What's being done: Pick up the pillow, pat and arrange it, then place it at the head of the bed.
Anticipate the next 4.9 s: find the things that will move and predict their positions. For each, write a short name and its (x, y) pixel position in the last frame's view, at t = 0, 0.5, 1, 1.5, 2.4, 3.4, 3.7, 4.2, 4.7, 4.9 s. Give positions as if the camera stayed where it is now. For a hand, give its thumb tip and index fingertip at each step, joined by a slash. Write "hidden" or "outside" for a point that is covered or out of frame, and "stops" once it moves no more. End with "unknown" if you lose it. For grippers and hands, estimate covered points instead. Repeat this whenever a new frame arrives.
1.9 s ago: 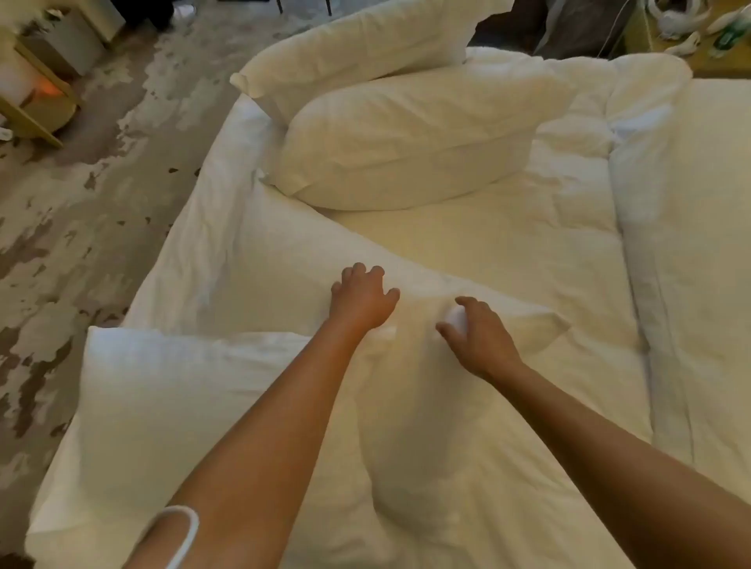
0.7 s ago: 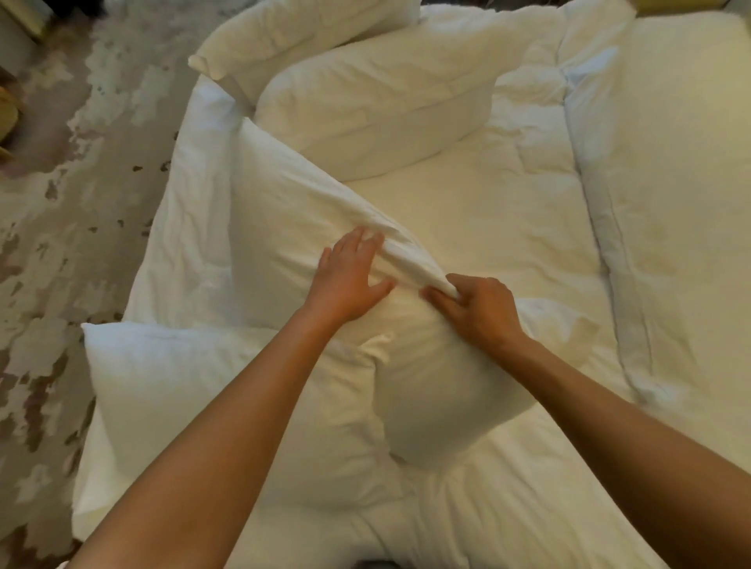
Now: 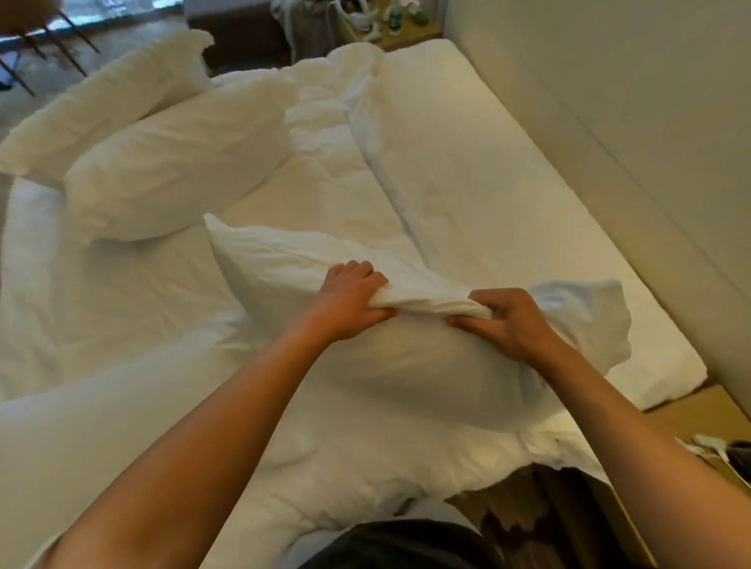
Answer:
large white pillow: (417, 334) (426, 342) (385, 365) (365, 376) (374, 366) (579, 382) (653, 393) (586, 337) (561, 335) (568, 330)
left hand: (395, 310)/(384, 284) (390, 303)/(385, 303) (363, 332)/(352, 328) (321, 315)/(323, 315) (309, 285)/(319, 291) (493, 223)/(493, 223) (558, 237)/(556, 240) (524, 215)/(525, 223) (488, 249)/(484, 247) (489, 236)/(475, 252)
right hand: (453, 315)/(479, 326) (455, 327)/(470, 315) (411, 351)/(418, 357) (431, 366)/(443, 373) (456, 340)/(467, 354) outside outside (724, 272)/(733, 287) (682, 286)/(697, 304) (690, 280)/(712, 299)

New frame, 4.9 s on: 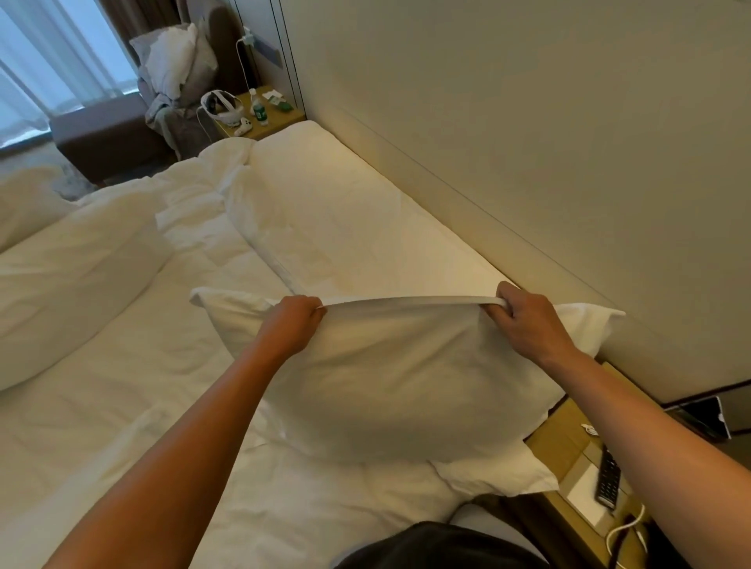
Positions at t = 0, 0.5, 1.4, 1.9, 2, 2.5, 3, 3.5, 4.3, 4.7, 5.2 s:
large white pillow: (405, 375) (405, 374) (427, 326) (524, 272) (526, 279) (515, 282) (485, 291) (482, 302) (479, 274) (482, 245) (508, 260)
left hand: (320, 306)/(314, 323) (314, 304)/(315, 318) (343, 217)/(348, 226) (466, 144)/(466, 151) (473, 162)/(471, 172) (461, 154)/(458, 165) (426, 183)/(423, 194) (430, 201)/(425, 211) (419, 138)/(420, 150) (445, 96)/(445, 105) (476, 219)/(466, 204)
right hand: (487, 302)/(506, 314) (502, 297)/(514, 310) (572, 244)/(570, 267) (709, 206)/(698, 232) (689, 228)/(681, 252) (651, 222)/(645, 245) (591, 233)/(596, 248) (574, 250)/(573, 260) (573, 206)/(571, 224) (588, 163)/(577, 180) (573, 202)/(586, 185)

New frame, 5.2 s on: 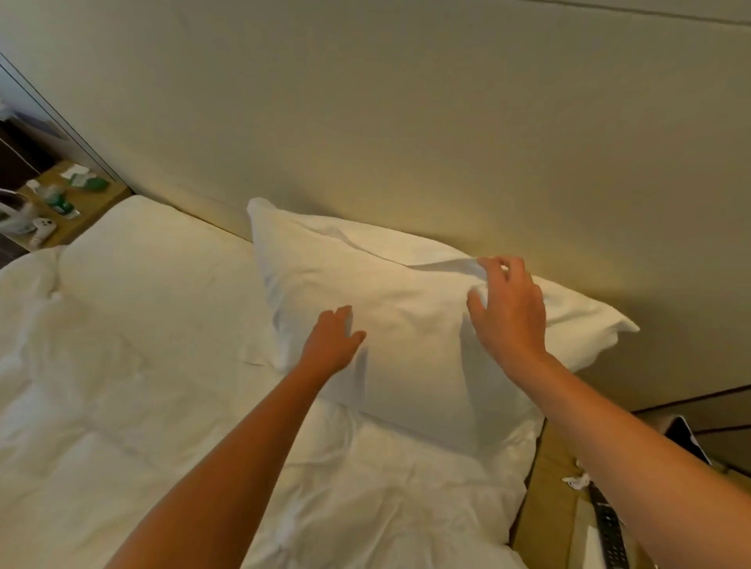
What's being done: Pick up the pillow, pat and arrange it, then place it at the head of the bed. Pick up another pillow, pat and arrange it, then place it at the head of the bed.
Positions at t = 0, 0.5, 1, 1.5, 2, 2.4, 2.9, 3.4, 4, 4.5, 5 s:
large white pillow: (422, 334) (411, 324) (403, 326) (433, 322) (405, 333) stops
left hand: (364, 330)/(346, 306) (372, 349)/(349, 325) (395, 353)/(347, 310) (427, 344)/(383, 306) (365, 428)/(334, 402) outside outside outside outside outside outside
right hand: (473, 291)/(481, 265) (379, 282)/(401, 252) (376, 266)/(383, 275) (439, 299)/(448, 277) (420, 379)/(411, 339) outside outside outside outside outside outside

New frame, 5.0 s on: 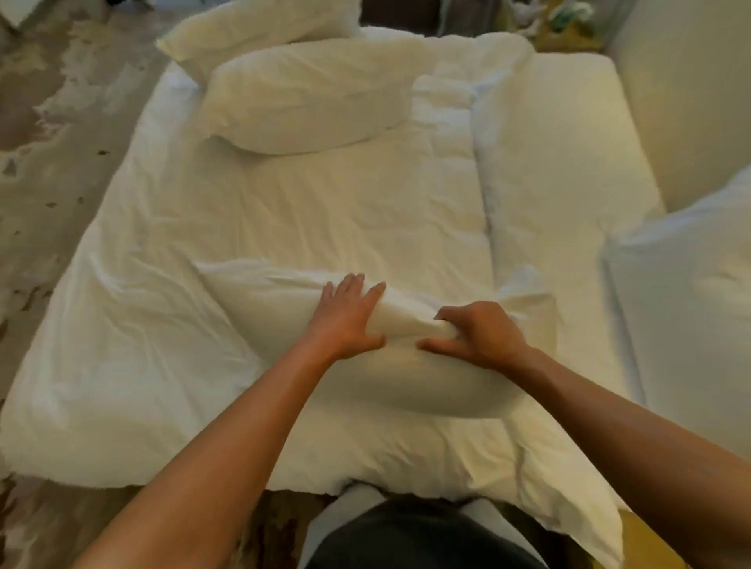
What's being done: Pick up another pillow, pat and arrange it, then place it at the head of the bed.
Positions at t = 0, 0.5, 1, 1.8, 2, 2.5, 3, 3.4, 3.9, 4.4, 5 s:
smaller white pillow: (387, 340) (490, 396) (503, 397) (472, 390) (473, 388) (475, 388) (475, 380) (546, 341) (707, 365) (670, 379) (669, 378)
left hand: (386, 338)/(381, 280) (510, 387)/(493, 357) (486, 348)/(480, 352) (451, 334)/(441, 338) (446, 328)/(435, 333) (433, 320)/(424, 329) (424, 297)/(424, 311) (501, 239)/(500, 249) (690, 231)/(681, 242) (682, 268)/(679, 272) (674, 268)/(668, 275)
right hand: (422, 339)/(439, 326) (565, 403)/(583, 398) (581, 364)/(594, 369) (585, 373)/(590, 374) (577, 374)/(592, 396) (586, 359)/(598, 384) (601, 358)/(602, 379) (712, 344)/(698, 362) outside outside outside

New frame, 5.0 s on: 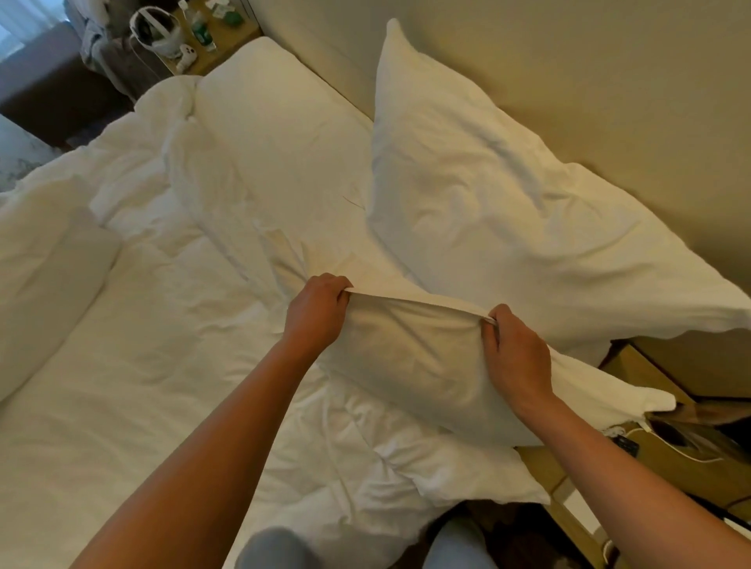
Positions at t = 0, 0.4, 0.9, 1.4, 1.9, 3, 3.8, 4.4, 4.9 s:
smaller white pillow: (428, 358) (420, 360) (409, 329) (402, 324) (401, 313) (426, 313) (416, 303) (428, 301) (428, 301)
left hand: (340, 285)/(348, 286) (340, 281)/(344, 291) (321, 216)/(333, 221) (319, 215)/(330, 222) (317, 220)/(322, 233) (378, 293)/(365, 265) (414, 301)/(373, 275) (362, 363)/(342, 351) outside
right hand: (491, 319)/(495, 333) (486, 349)/(482, 358) (465, 321)/(457, 336) (440, 325)/(432, 337) (422, 327)/(411, 353) (391, 257)/(427, 236) (403, 251)/(417, 249) (413, 313)/(417, 265) outside

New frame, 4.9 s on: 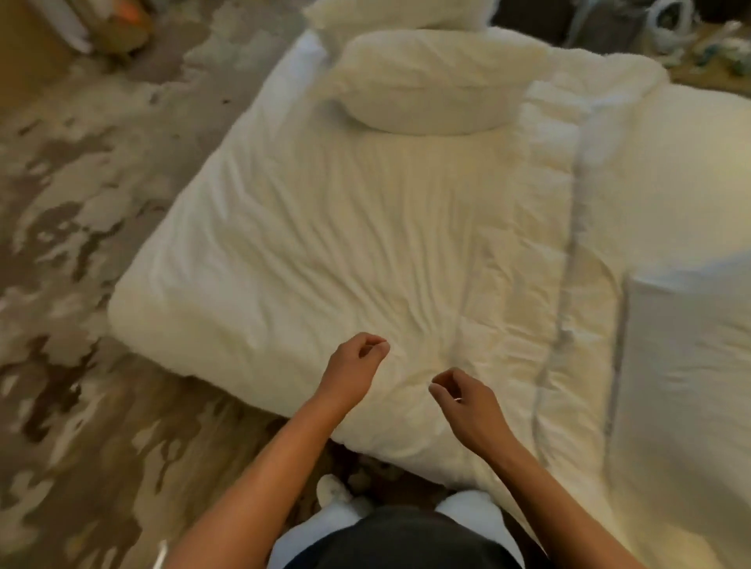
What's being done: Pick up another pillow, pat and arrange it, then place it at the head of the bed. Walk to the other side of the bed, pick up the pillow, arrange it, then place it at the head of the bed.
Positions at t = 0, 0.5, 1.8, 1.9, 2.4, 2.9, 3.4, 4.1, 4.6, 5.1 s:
left hand: (385, 343)/(389, 344) (54, 438)/(72, 436) outside outside outside outside outside outside outside outside
right hand: (431, 386)/(432, 391) (121, 383)/(123, 389) outside outside outside outside outside outside outside outside

